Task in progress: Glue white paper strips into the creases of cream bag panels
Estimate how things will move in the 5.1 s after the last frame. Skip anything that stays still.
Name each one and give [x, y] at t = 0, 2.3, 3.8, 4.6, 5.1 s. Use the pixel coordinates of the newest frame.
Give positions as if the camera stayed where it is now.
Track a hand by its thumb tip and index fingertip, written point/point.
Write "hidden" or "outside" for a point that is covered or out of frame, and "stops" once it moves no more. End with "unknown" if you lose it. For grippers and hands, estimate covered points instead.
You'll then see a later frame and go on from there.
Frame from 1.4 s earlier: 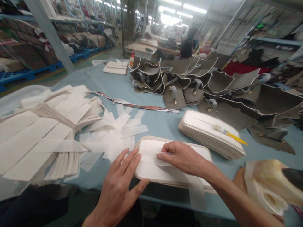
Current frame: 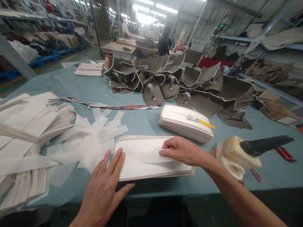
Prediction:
white paper strip: [156, 161] [149, 155] [152, 155] [151, 154] [149, 154]
left hand: [131, 179]/[125, 153] [129, 178]/[130, 154] [161, 178]/[153, 151] [157, 177]/[148, 148] [180, 187]/[173, 160]
right hand: [161, 152]/[166, 157] [184, 147]/[189, 153] [170, 176]/[170, 158] [157, 179]/[162, 153] [168, 170]/[170, 152]

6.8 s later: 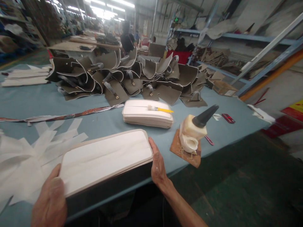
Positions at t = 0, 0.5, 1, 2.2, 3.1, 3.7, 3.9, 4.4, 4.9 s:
stack of cream bag panels: [108, 164] [106, 162] [108, 162] [130, 147] stops
yellow-handled glue brush: [160, 110] [160, 110] [160, 110] [159, 108] [158, 108] [154, 100] [150, 96] [135, 102] [157, 103]
right hand: [155, 152]/[150, 139] [161, 155]/[154, 140] [146, 163]/[153, 139] [166, 109]/[164, 106] [165, 108]/[165, 108] [152, 95]/[153, 101] [149, 93]/[148, 97] [134, 98]/[133, 101] [158, 99]/[157, 103]

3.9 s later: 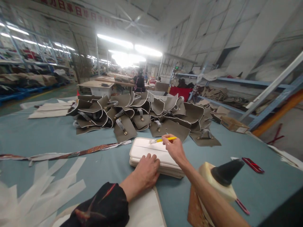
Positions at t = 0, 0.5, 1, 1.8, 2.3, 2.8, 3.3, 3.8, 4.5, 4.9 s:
yellow-handled glue brush: [163, 140] [146, 143] [171, 146] [174, 143] [145, 136] [171, 145] [188, 146] [146, 140] [153, 143] [191, 150]
right hand: [163, 137]/[161, 140] [147, 140]/[145, 142] [172, 143]/[170, 146] [172, 142]/[171, 146] [146, 134]/[143, 138] [173, 143]/[170, 146] [186, 147]/[185, 149] [147, 137]/[144, 141] [154, 140]/[152, 143] [192, 148]/[189, 150]

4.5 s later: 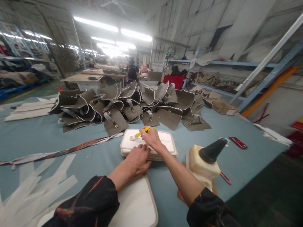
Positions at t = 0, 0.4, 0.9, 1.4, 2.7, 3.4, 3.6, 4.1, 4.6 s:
yellow-handled glue brush: [141, 133] [178, 136] [189, 138] [213, 159] [225, 192] [214, 181] stops
cream bag panel with crease: [149, 141] [149, 141] [149, 141] [150, 138] [154, 123] [139, 128] [131, 142] [79, 220] outside
left hand: [149, 162]/[150, 154] [149, 159]/[150, 154] [149, 150]/[150, 147] [150, 148]/[149, 146] [144, 132]/[141, 135] [119, 140]/[120, 146] [108, 159]/[110, 166] outside unknown
right hand: [142, 130]/[140, 133] [179, 134]/[177, 136] [189, 135]/[184, 137] [214, 153]/[205, 153] [218, 180]/[218, 189] [211, 182]/[223, 206] [202, 191]/[191, 198] outside outside

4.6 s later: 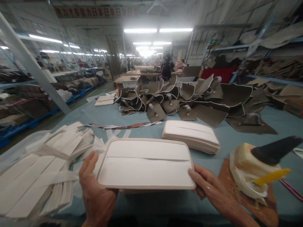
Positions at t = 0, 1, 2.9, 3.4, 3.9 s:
stack of cream bag panels: [144, 191] [144, 191] [161, 177] [162, 177] [167, 179]
cream bag panel with crease: [147, 163] [156, 165] [153, 167] [153, 166] [159, 165]
left hand: [113, 168]/[97, 154] [127, 184]/[132, 174] [125, 169]/[119, 157] [130, 165]/[123, 157] [114, 159]/[124, 155]
right hand: [188, 169]/[189, 183] [193, 167]/[190, 163] [184, 185]/[186, 152] [188, 190]/[188, 153] [187, 191]/[190, 156]

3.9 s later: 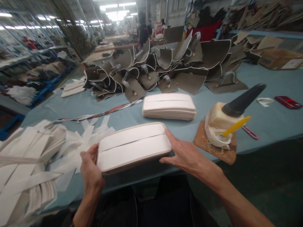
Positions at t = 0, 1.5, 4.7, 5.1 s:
left hand: [82, 152]/[98, 145] [83, 159]/[99, 147] [160, 117]/[151, 129] [164, 117]/[157, 133]
right hand: [163, 159]/[165, 129] [174, 137]/[167, 126] [153, 171]/[160, 176] [148, 169]/[158, 175]

